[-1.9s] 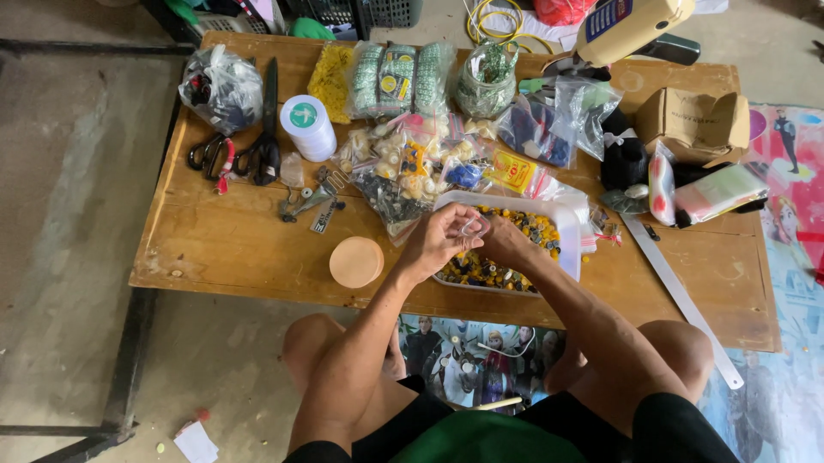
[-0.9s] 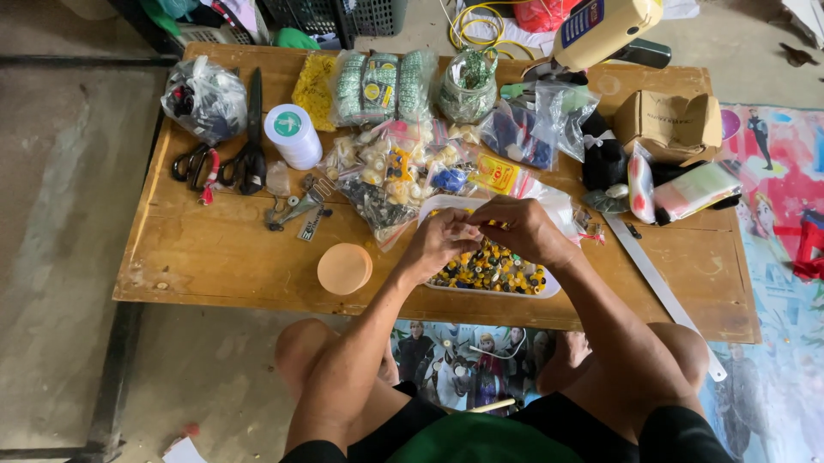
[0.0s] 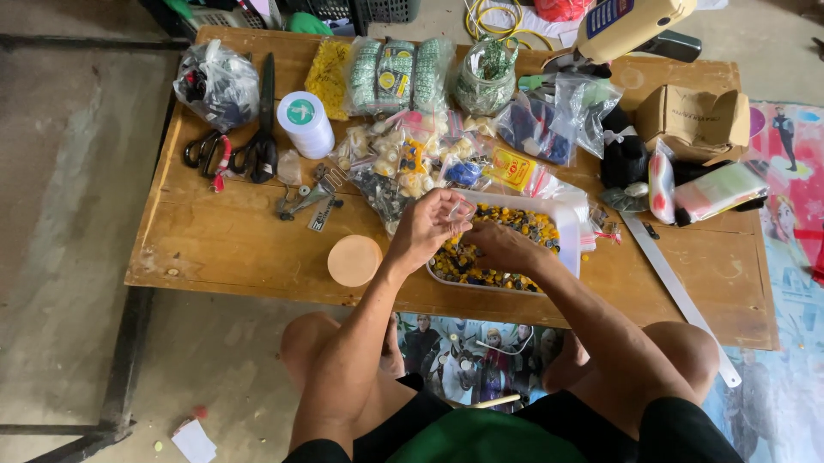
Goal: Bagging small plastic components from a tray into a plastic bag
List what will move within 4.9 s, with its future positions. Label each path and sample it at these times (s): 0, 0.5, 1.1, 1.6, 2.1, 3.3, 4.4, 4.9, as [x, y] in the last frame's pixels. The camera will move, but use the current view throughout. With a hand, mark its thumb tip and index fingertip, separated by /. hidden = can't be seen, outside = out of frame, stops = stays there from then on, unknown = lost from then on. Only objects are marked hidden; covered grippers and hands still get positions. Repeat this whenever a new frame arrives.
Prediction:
small clear plastic bag: [456, 213] [457, 217] [459, 217] [476, 221] [456, 207] stops
left hand: [472, 227]/[465, 202] [475, 229]/[469, 205] [474, 229]/[467, 206] [499, 235]/[492, 212] [471, 220]/[462, 195] [473, 221]/[464, 194] [473, 221]/[464, 196] [466, 220]/[457, 195]
right hand: [478, 261]/[461, 245] [466, 251]/[465, 243] [483, 223]/[483, 212] [489, 220]/[486, 214] [467, 242]/[462, 233] [471, 240]/[468, 240] [437, 236]/[442, 226] [444, 246]/[458, 245]

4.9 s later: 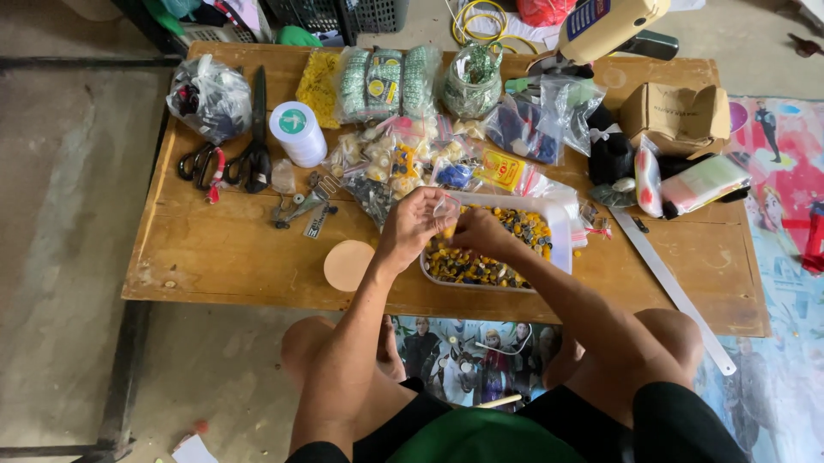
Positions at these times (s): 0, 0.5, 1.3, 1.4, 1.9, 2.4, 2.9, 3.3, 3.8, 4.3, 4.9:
small clear plastic bag: [444, 212] [463, 223] [471, 225] [462, 218] [455, 215] [453, 216] [457, 219] [465, 224] [452, 216] stops
left hand: [457, 220]/[448, 196] [478, 237]/[471, 218] [488, 238]/[483, 220] [481, 227]/[476, 210] [471, 226]/[463, 205] [471, 226]/[462, 204] [471, 231]/[462, 211] [480, 237]/[473, 216] [466, 229]/[459, 205] stops
right hand: [438, 248]/[451, 247] [495, 226]/[492, 219] [497, 224]/[498, 216] [497, 231]/[495, 225] [458, 256]/[456, 251] [466, 241]/[467, 243] [482, 219]/[481, 210] [480, 215]/[474, 209] [460, 253]/[453, 251] [459, 252]/[460, 253] [477, 222]/[474, 221]

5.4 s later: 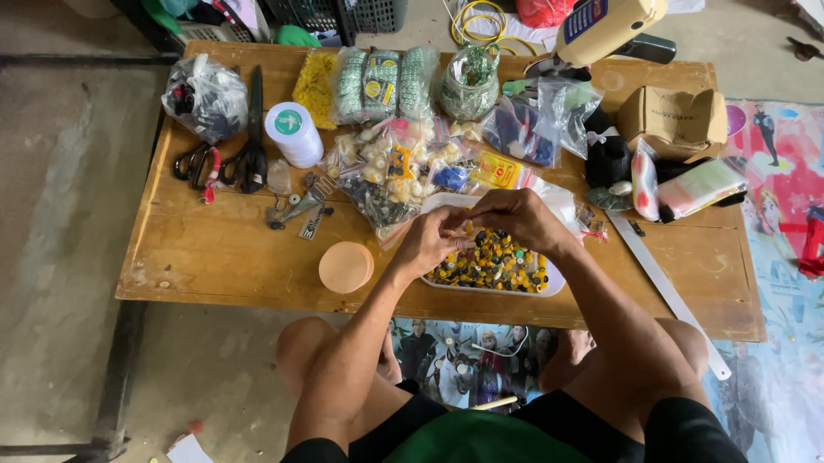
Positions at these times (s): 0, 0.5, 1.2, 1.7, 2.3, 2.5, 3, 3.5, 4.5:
small clear plastic bag: [458, 228] [445, 218] [447, 221] [445, 222] [454, 227] [455, 223] [444, 218] [445, 220] [455, 228]
left hand: [482, 249]/[473, 222] [462, 229]/[455, 206] [465, 233]/[456, 207] [460, 235]/[455, 211] [475, 242]/[467, 220] [471, 241]/[465, 219] [459, 231]/[452, 207] [461, 233]/[454, 208] [478, 244]/[468, 220]
right hand: [471, 222]/[465, 219] [462, 259]/[454, 250] [458, 261]/[453, 255] [458, 257]/[454, 252] [465, 223]/[461, 214] [468, 207]/[465, 209] [452, 266]/[445, 260] [448, 264]/[452, 258] [473, 224]/[465, 217]

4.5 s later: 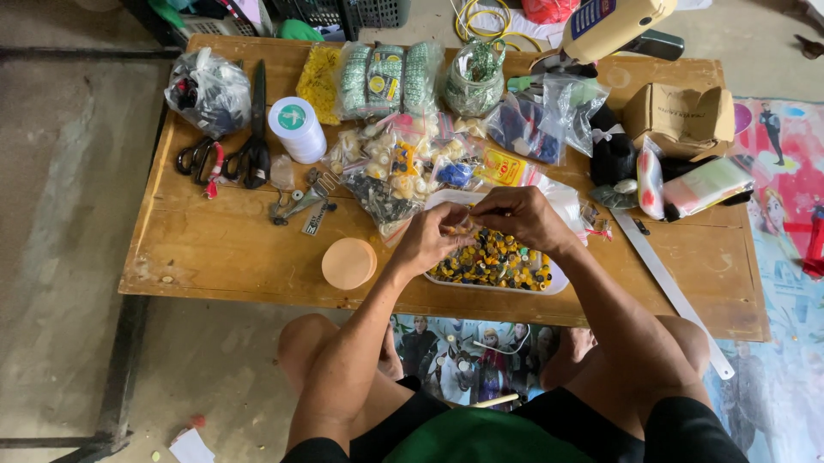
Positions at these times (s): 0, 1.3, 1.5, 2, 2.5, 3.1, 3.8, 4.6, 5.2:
small clear plastic bag: [458, 225] [455, 219] [453, 220] [455, 220] [456, 222] [456, 222] [453, 221] [442, 212] [449, 215]
left hand: [481, 242]/[472, 217] [471, 234]/[463, 208] [470, 235]/[462, 210] [471, 234]/[463, 209] [473, 235]/[464, 210] [472, 236]/[466, 211] [468, 235]/[462, 210] [460, 221]/[451, 199] [464, 227]/[457, 203]
right hand: [476, 221]/[469, 214] [463, 256]/[463, 252] [480, 244]/[478, 249] [470, 259]/[476, 255] [460, 254]/[460, 253] [457, 253]/[459, 254] [480, 226]/[476, 219] [475, 233]/[470, 229] [460, 255]/[462, 250]

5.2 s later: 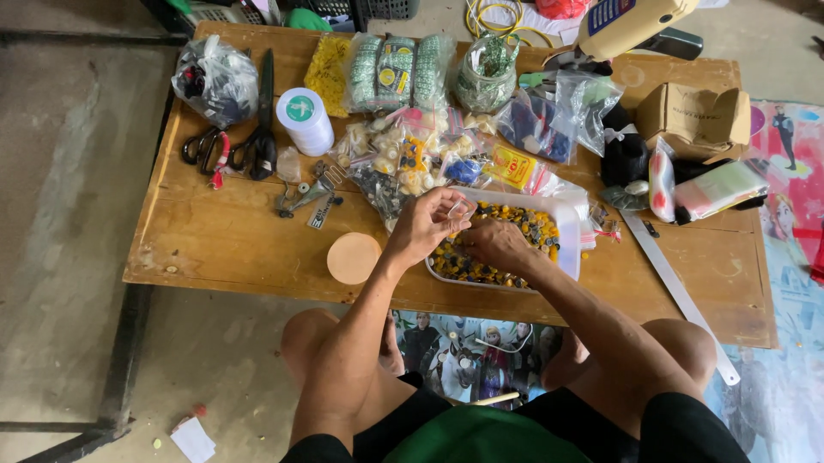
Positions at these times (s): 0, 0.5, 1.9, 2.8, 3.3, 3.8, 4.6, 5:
left hand: [472, 223]/[466, 199] [474, 226]/[467, 201] [465, 219]/[457, 196] [469, 220]/[462, 197] [466, 223]/[462, 200] [474, 231]/[467, 207] [486, 241]/[476, 217] [472, 229]/[467, 208]
right hand: [466, 252]/[468, 246] [472, 244]/[472, 238] [488, 211]/[481, 217] [473, 239]/[473, 235] [475, 238]/[473, 233] [497, 214]/[493, 208] [487, 215]/[480, 211] [486, 225]/[482, 221]

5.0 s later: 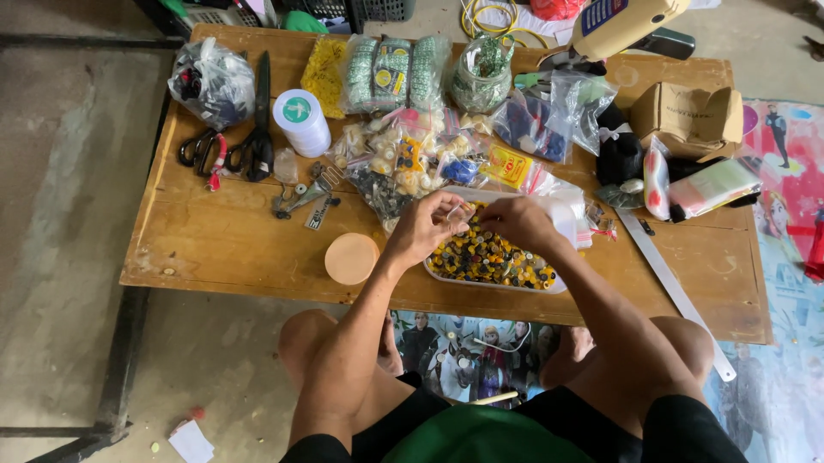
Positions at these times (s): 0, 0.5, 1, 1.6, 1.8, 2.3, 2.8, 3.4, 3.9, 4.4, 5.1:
right hand: [483, 225]/[479, 221] [471, 230]/[472, 233] [471, 211]/[465, 208] [475, 249]/[467, 241] [471, 253]/[473, 249] [469, 247]/[473, 243] [486, 213]/[483, 213] [464, 237]/[465, 230] [471, 222]/[476, 224] [460, 238]/[472, 240] [476, 219]/[476, 212]

